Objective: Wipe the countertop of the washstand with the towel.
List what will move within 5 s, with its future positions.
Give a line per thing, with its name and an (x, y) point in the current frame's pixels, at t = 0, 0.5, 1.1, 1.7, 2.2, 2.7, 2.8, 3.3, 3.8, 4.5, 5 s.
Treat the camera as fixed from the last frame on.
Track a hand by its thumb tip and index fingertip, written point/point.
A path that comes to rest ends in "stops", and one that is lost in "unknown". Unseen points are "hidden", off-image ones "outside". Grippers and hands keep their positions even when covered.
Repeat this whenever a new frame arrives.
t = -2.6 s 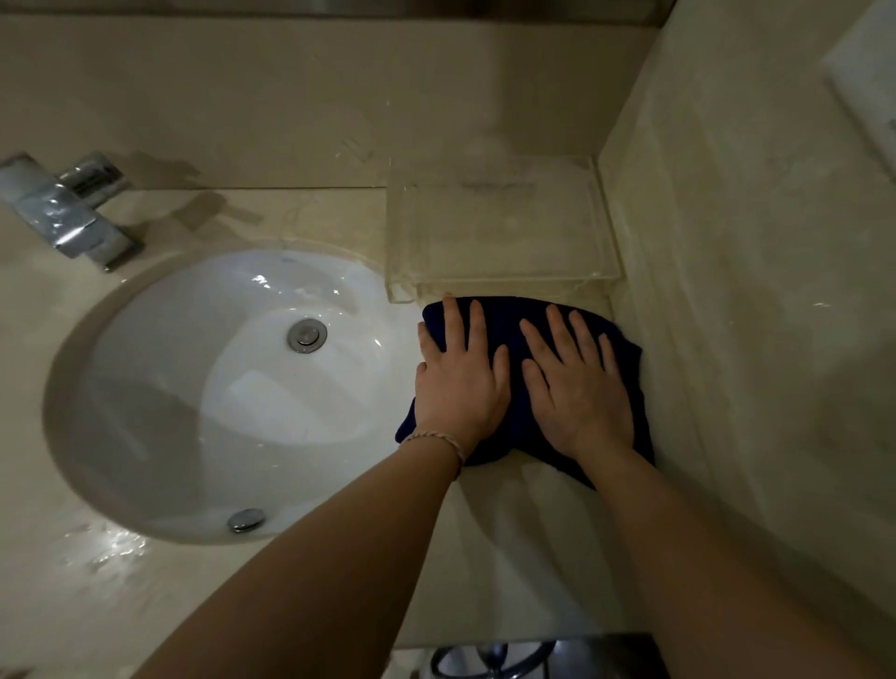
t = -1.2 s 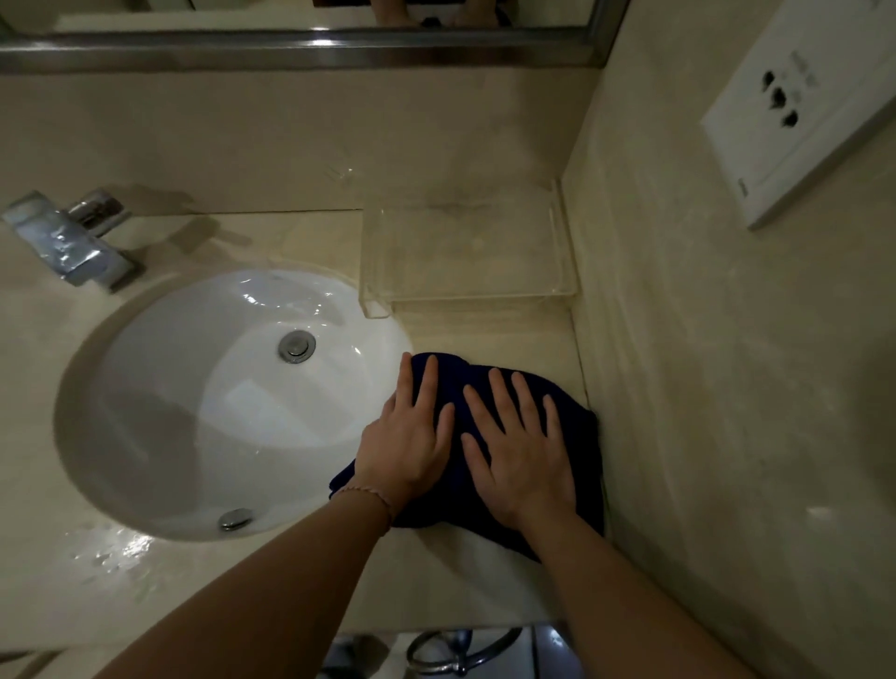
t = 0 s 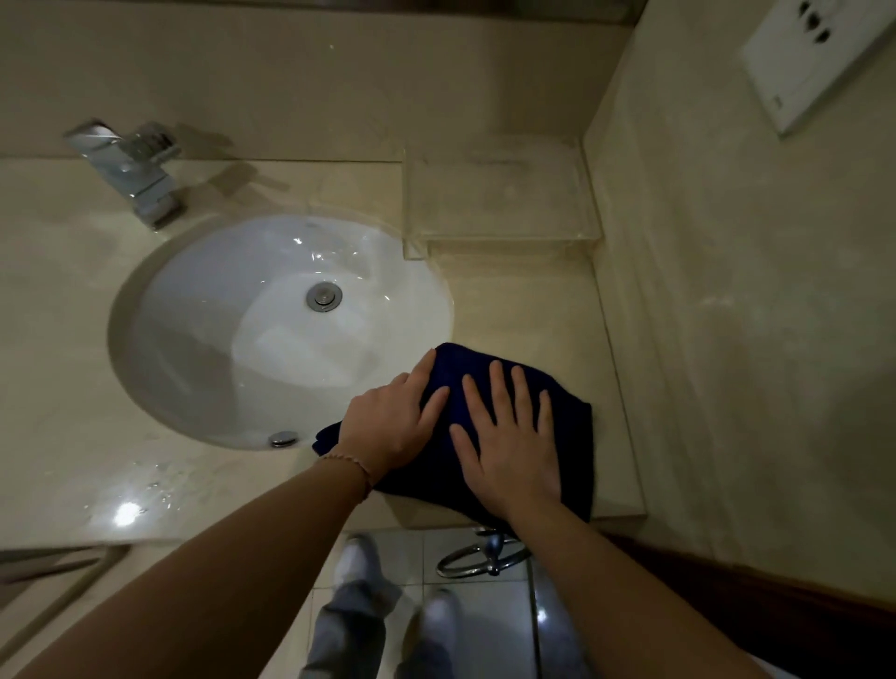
dark blue towel: (462, 431) (457, 430) (499, 390) (486, 354) stops
clear acrylic tray: (500, 193) (500, 193) (500, 193) (500, 193) (500, 193) (490, 206) (486, 207) (464, 222) (375, 219) (168, 269) (20, 334)
left hand: (442, 385)/(431, 343) (439, 380)/(431, 356) (469, 346)/(447, 321) (415, 244)/(393, 267) (431, 174)/(399, 227) (415, 187)/(392, 238) (414, 190)/(404, 246) (387, 212)/(391, 261) (289, 223)/(309, 264) (29, 295)/(82, 349) outside
right hand: (459, 424)/(475, 379) (455, 422)/(465, 375) (512, 365)/(518, 330) (530, 282)/(549, 282) (534, 200)/(596, 205) (520, 212)/(586, 228) (519, 212)/(589, 225) (494, 225)/(543, 244) (407, 214)/(472, 224) (187, 254)/(275, 246) (28, 311)/(134, 289)

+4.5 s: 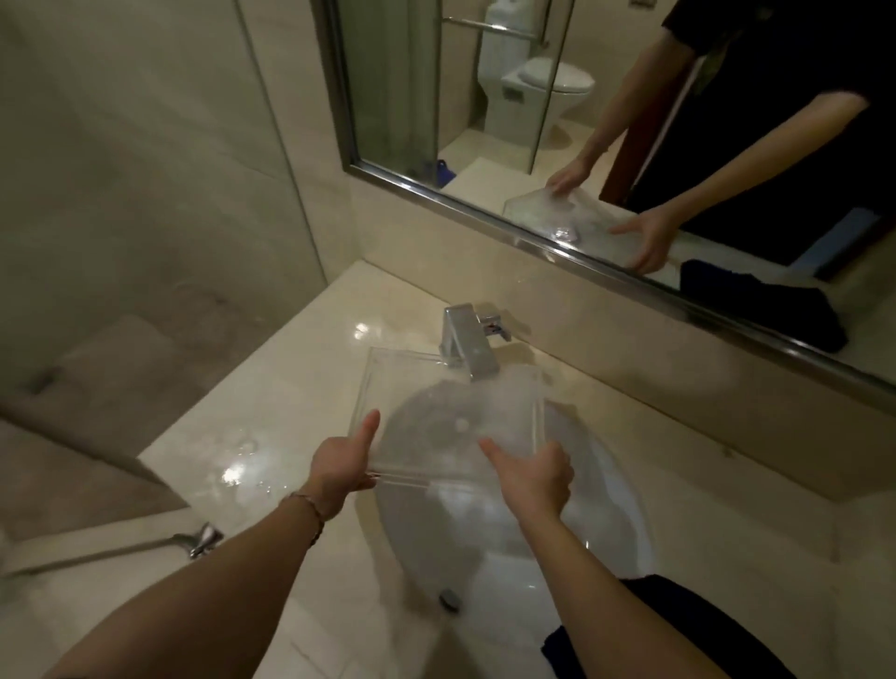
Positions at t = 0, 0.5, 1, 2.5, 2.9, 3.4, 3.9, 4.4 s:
dark blue towel: (672, 630) (672, 630) (672, 630) (672, 630) outside outside outside outside
clear acrylic tray: (451, 420) (350, 414) (336, 419) (320, 403) stops
left hand: (378, 412)/(377, 456) (264, 414)/(267, 460) (238, 418)/(247, 478) (538, 482)/(526, 452) (683, 613)/(667, 554) outside/(696, 623) outside/(668, 656) outside/(690, 637)
right hand: (482, 437)/(535, 450) (370, 420)/(424, 425) (349, 424)/(406, 421) (572, 503)/(595, 487) (715, 639)/(744, 622) outside/(740, 674) outside outside

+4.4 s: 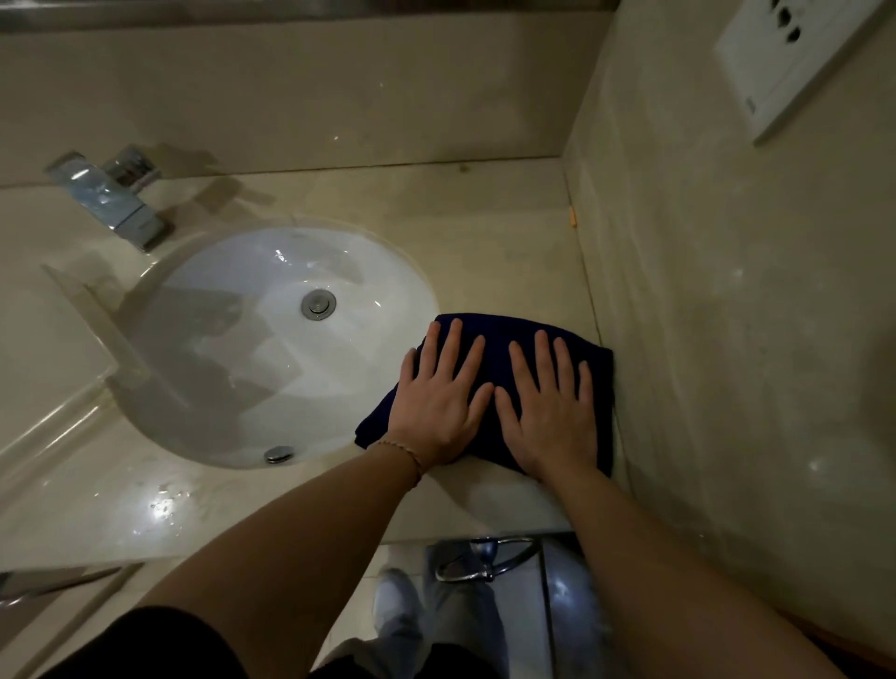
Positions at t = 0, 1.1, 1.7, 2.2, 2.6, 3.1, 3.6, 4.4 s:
dark blue towel: (493, 389) (480, 223) (478, 203) (478, 287) (478, 363) (480, 324) (472, 237) (450, 197)
left hand: (487, 380)/(475, 334) (485, 230)/(477, 199) (484, 210)/(477, 179) (468, 288)/(458, 255) (459, 354)/(446, 308) (463, 320)/(444, 279) (466, 235)/(448, 209) (448, 207)/(435, 182)
right hand: (504, 388)/(523, 344) (501, 235)/(517, 203) (498, 218)/(515, 188) (485, 293)/(503, 257) (473, 364)/(493, 324) (478, 321)/(489, 292) (491, 233)/(491, 209) (471, 204)/(483, 184)

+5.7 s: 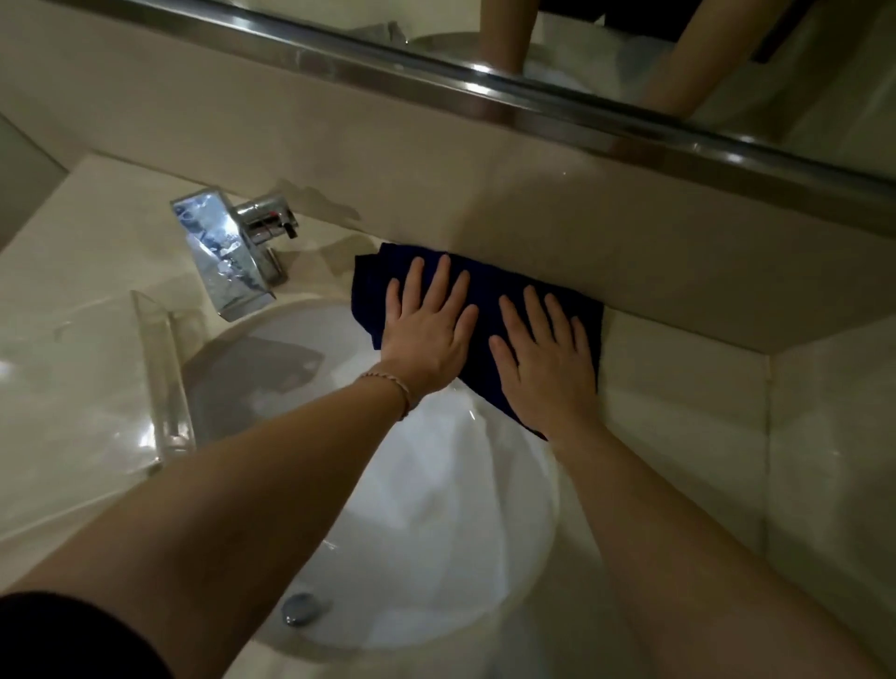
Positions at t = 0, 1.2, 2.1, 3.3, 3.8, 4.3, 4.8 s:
dark blue towel: (480, 333) (621, 502) outside (174, 590) (197, 610) (206, 633) (206, 633)
clear acrylic tray: (84, 406) (84, 406) (84, 406) (84, 406) (84, 406) (84, 406) (128, 387)
left hand: (468, 306)/(459, 268) (639, 502)/(630, 440) outside/(493, 600) (126, 612)/(141, 540) (155, 644)/(158, 567) (7, 580)/outside outside
right hand: (498, 339)/(511, 305) (654, 527)/(670, 483) outside/(535, 655) (142, 646)/(185, 562) outside/(222, 607) (67, 585)/(156, 507) (44, 404)/(173, 376)

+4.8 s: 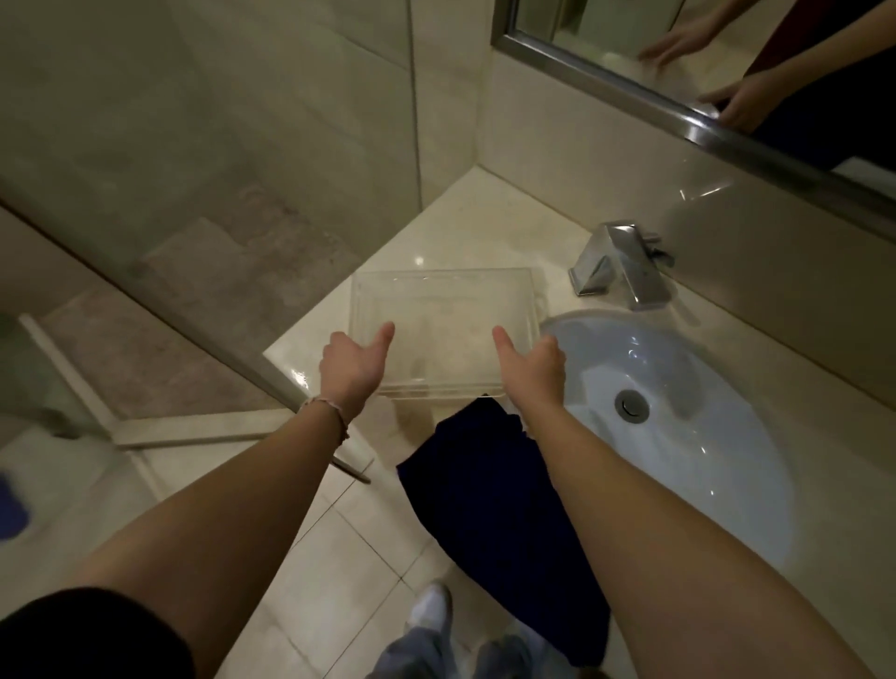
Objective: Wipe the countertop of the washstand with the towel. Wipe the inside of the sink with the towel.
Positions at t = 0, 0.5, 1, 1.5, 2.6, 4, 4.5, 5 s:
dark blue towel: (501, 521) (501, 521) (501, 521) (501, 521) (501, 521) (501, 521) (492, 509) (469, 472)
clear acrylic tray: (445, 332) (451, 336) (564, 370) (720, 434) (864, 478) outside stops
left hand: (389, 319)/(345, 339) (388, 330)/(377, 347) (518, 351)/(499, 360) (710, 401)/(668, 402) (845, 433)/(794, 409) (833, 439)/(797, 423) (556, 504)/(554, 455) (474, 458)/(483, 416)
right hand: (497, 327)/(542, 336) (504, 342)/(546, 345) (637, 405)/(668, 424) (820, 498)/(857, 536) outside outside (564, 539)/(585, 494) (485, 504)/(506, 470)

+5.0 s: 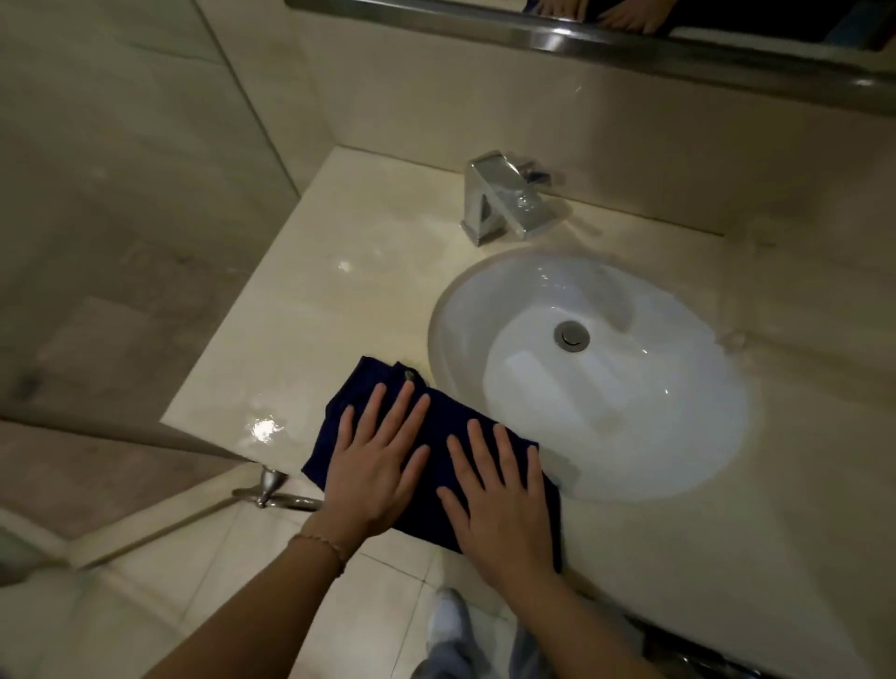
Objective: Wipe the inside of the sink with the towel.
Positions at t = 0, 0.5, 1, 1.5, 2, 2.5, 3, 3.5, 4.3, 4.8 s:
dark blue towel: (431, 459) (367, 355) (381, 274) (356, 304) (327, 429) (455, 458) (567, 410) (549, 414) (488, 375) (518, 442)
left hand: (421, 447)/(419, 400) (369, 330)/(366, 294) (370, 250)/(364, 220) (337, 283)/(335, 249) (289, 415)/(285, 377) (491, 429)/(484, 426) (553, 405)/(545, 396) (471, 352)/(446, 295) (443, 283)/(421, 253) (447, 286)/(422, 254)
right hand: (447, 489)/(461, 445) (386, 362)/(400, 330) (388, 268)/(394, 238) (358, 301)/(365, 268) (324, 435)/(330, 397) (508, 461)/(510, 444) (609, 421)/(597, 423) (527, 411)/(530, 377) (450, 345)/(469, 326) (477, 415)/(474, 422)

